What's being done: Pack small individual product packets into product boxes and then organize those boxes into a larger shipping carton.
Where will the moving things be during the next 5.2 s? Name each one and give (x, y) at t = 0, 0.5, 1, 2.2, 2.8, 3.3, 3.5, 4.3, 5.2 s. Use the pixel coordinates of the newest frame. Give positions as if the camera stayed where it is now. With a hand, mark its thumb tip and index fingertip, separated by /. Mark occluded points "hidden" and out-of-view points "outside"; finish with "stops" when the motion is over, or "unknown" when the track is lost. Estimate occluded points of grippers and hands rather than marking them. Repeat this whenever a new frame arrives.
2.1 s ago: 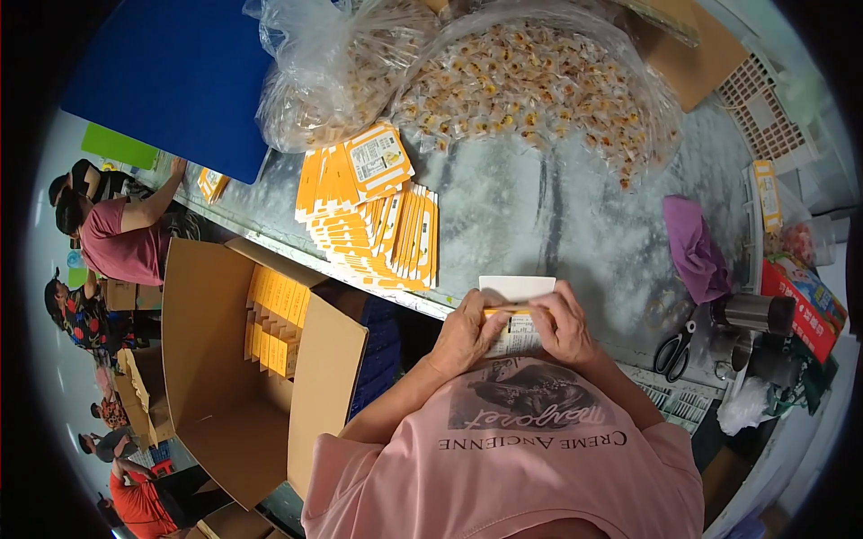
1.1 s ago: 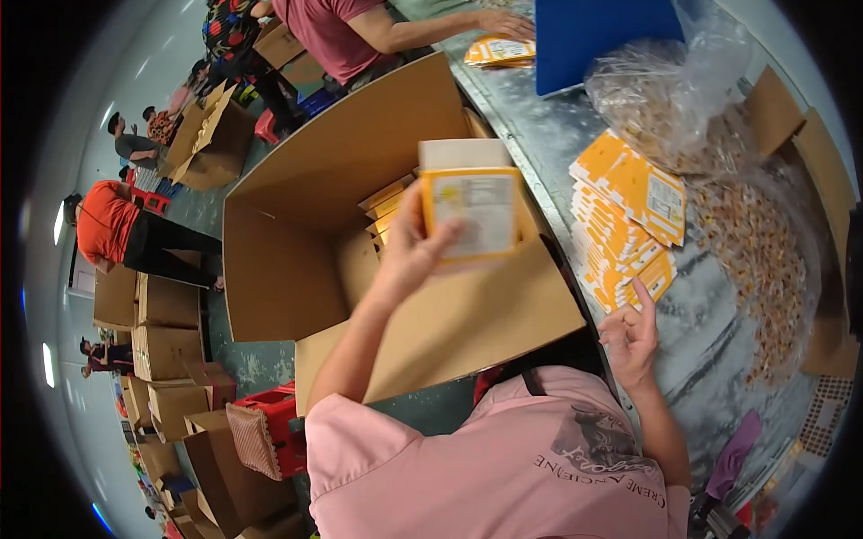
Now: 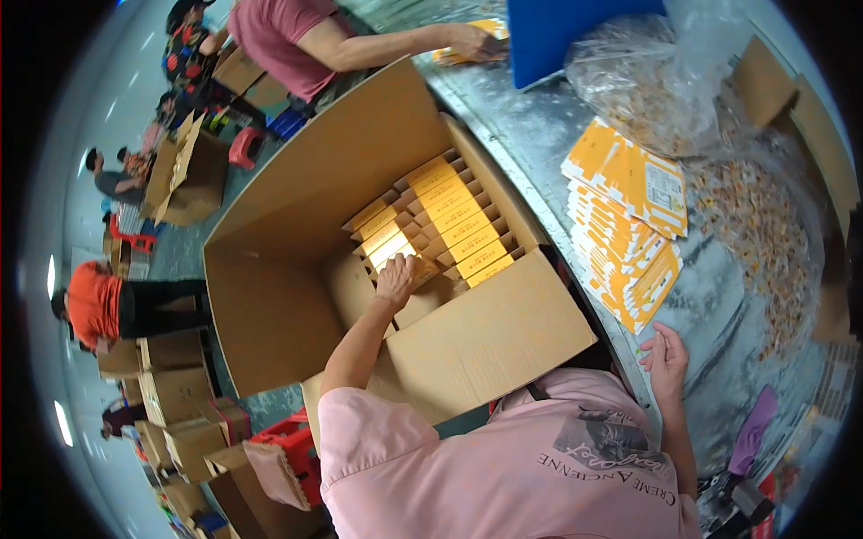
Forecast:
yellow product box: (651, 189) (651, 189) (645, 178) (691, 329) (650, 401) (646, 398) (654, 346) (664, 384) (657, 377)
left hand: (410, 277)/(406, 263) (460, 210)/(447, 195) (630, 186)/(623, 180) (662, 282)/(655, 281) (666, 364)/(659, 359) (653, 399)/(644, 383) (658, 335)/(640, 338) (677, 353)/(666, 354) (669, 385)/(679, 333)
right hand: (657, 337)/(651, 326) (673, 282)/(678, 268) (657, 241)/(659, 217) (736, 323)/(729, 324) (683, 403)/(681, 382) (664, 391)/(666, 367) (686, 370)/(701, 342) (707, 384)/(709, 367) (680, 387)/(719, 360)

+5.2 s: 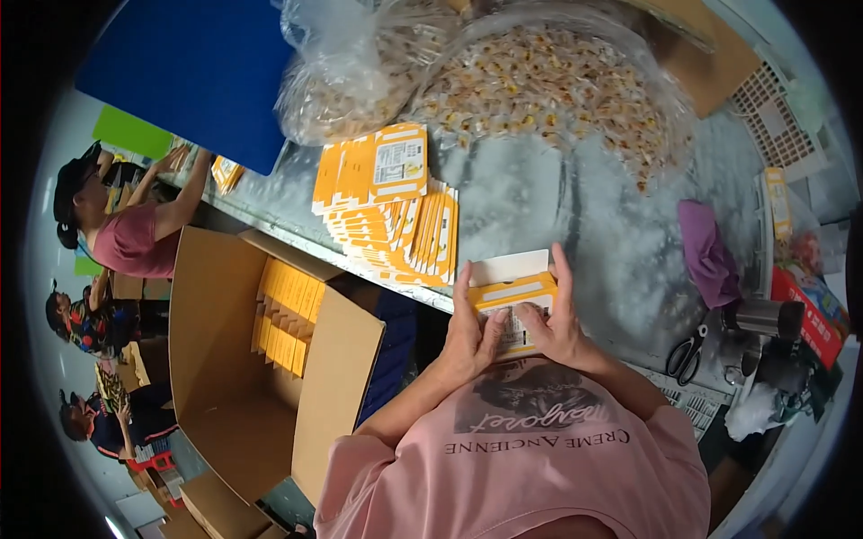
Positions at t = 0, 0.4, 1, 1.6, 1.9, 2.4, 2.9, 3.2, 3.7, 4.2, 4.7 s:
yellow product box: (512, 307) (511, 293) (530, 295) (446, 277) (465, 287) (468, 290) (467, 291) (465, 292) (467, 293) (476, 277) (516, 257)
handful of small clear candy packets: hidden hidden (577, 220) (575, 222) (570, 227) (560, 250) (562, 260) (563, 252) (559, 254) (549, 262) (562, 267)
left hand: (503, 315)/(469, 266) (462, 317)/(434, 285) (509, 326)/(535, 258) (467, 322)/(414, 252) (475, 327)/(431, 256) (473, 331)/(433, 260) unknown
right hand: (526, 305)/(555, 247) (602, 182)/(615, 151) (651, 232)/(651, 216) (588, 247)/(597, 223) (563, 254)/(567, 232) (557, 278)/(560, 258) (578, 207)/(585, 176) (574, 237)/(581, 215) (563, 208)/(573, 177) (534, 273)/(529, 222) (547, 304)/(556, 240)

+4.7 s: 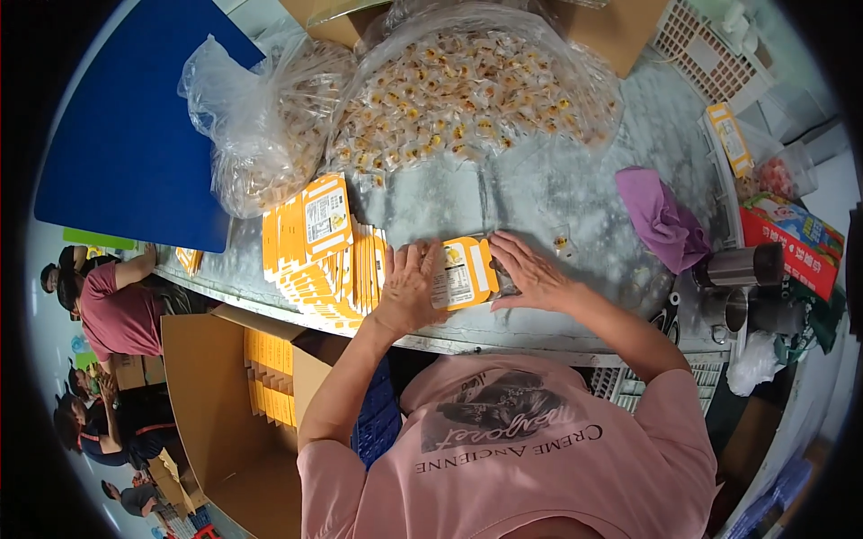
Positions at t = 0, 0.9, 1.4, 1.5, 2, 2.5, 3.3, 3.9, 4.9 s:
yellow product box: (456, 274) (461, 277) (463, 279) (462, 279) (461, 279) (462, 271) (472, 325) (478, 327) (479, 302)
left hand: (442, 312)/(435, 239) (453, 320)/(428, 249) (459, 317)/(432, 248) (459, 319)/(429, 250) (462, 314)/(428, 250) (489, 306)/(415, 267) (442, 308)/(452, 314) (455, 327)/(446, 312) (439, 302)/(420, 276)
right hand: (497, 312)/(489, 248) (496, 267)/(484, 252) (498, 259)/(490, 248) (495, 260)/(487, 249) (500, 234)/(495, 245) (480, 289)/(515, 236) (504, 293)/(496, 297) (511, 309)/(508, 306) (502, 274)/(494, 267)

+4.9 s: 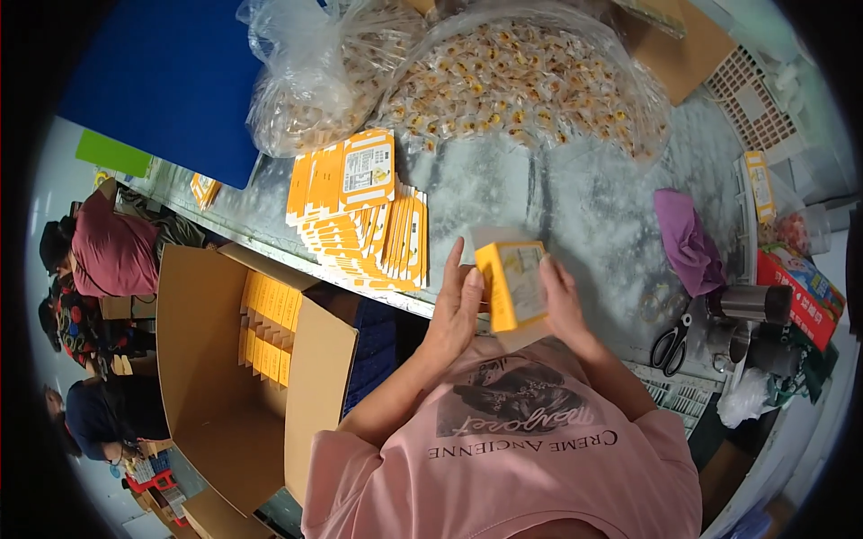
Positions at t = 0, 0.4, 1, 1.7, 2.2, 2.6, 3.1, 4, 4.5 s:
yellow product box: (512, 286) (485, 289) (356, 292) (284, 369) stops
yellow product box: (352, 174) (352, 174) (352, 174) (352, 174) (352, 174) (354, 171) (370, 160) (441, 304) (451, 313)
left hand: (480, 276)/(460, 247) (440, 311)/(457, 258) (323, 317)/(307, 290) (296, 383)/(286, 376) (318, 375)/(287, 352) (312, 211)/(310, 203) (356, 165)/(354, 163) (384, 297)/(380, 298) (392, 301)/(389, 306)
right hand: (538, 263)/(529, 256) (508, 251)/(475, 275) (395, 253)/(388, 257) (392, 269)/(390, 252) (403, 245)/(389, 223) (392, 238)/(381, 202) (400, 233)/(386, 201) (450, 255)/(439, 268) (451, 262)/(440, 276)

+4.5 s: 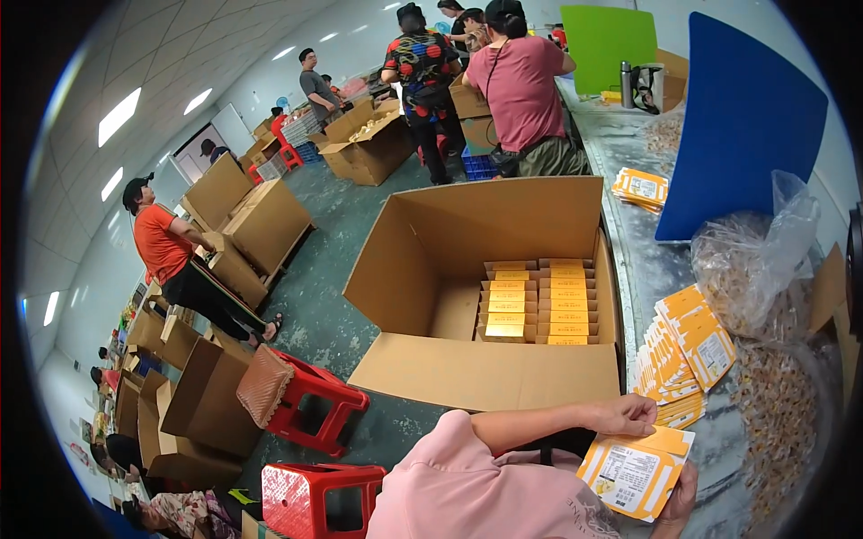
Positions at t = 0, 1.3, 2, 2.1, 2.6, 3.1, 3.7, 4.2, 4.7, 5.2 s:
yellow product box: (634, 472) (640, 507) (634, 484) (631, 488) (628, 489) (645, 479) (642, 492) (632, 472) (649, 462) (653, 453)
left hand: (653, 434)/(643, 429) (639, 498)/(646, 478) (655, 463)/(667, 444) (657, 459)/(656, 457) (657, 466)/(655, 462) (616, 464)/(637, 426) (617, 499)/(675, 485) (600, 482)/(661, 447) (621, 499)/(672, 432) (629, 490)/(671, 425)
right hand: (688, 463)/(672, 457) (657, 502)/(663, 492) (667, 497)/(672, 488) (666, 501)/(667, 494) (655, 499)/(669, 489) (749, 461)/(764, 454) outside (668, 513)/(692, 503) (675, 470)/(701, 457) (727, 457)/(750, 456)

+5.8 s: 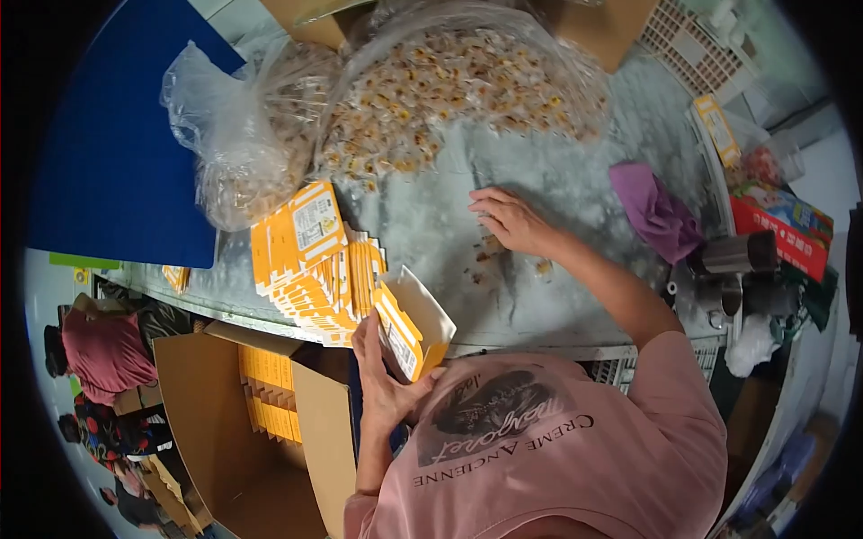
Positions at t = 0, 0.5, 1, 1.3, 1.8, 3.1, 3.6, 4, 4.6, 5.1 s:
yellow product box: (410, 326) (407, 286) (457, 283) (457, 285) (453, 288) (452, 286) (439, 253) (472, 294) (481, 325) (488, 298)
handful of small clear candy packets: (496, 253) (510, 247) (502, 269) (507, 262) (483, 252) (489, 271) hidden hidden hidden hidden
left hand: (446, 376)/(373, 312) (405, 326)/(388, 258) (463, 319)/(443, 253) (462, 321)/(441, 255) (462, 323)/(430, 262) (463, 322)/(429, 260) (471, 290)/(406, 250) (461, 302)/(418, 271) (442, 311)/(449, 321) (429, 307)/(425, 280)
right hand: (484, 222)/(475, 209) (555, 272)/(566, 203) (496, 299)/(483, 242) (516, 283)/(513, 244) (490, 217)/(475, 207) (489, 259)/(480, 255) (491, 269)/(506, 229) (506, 282)/(501, 245) (499, 299)/(497, 292) (518, 268)/(502, 269)

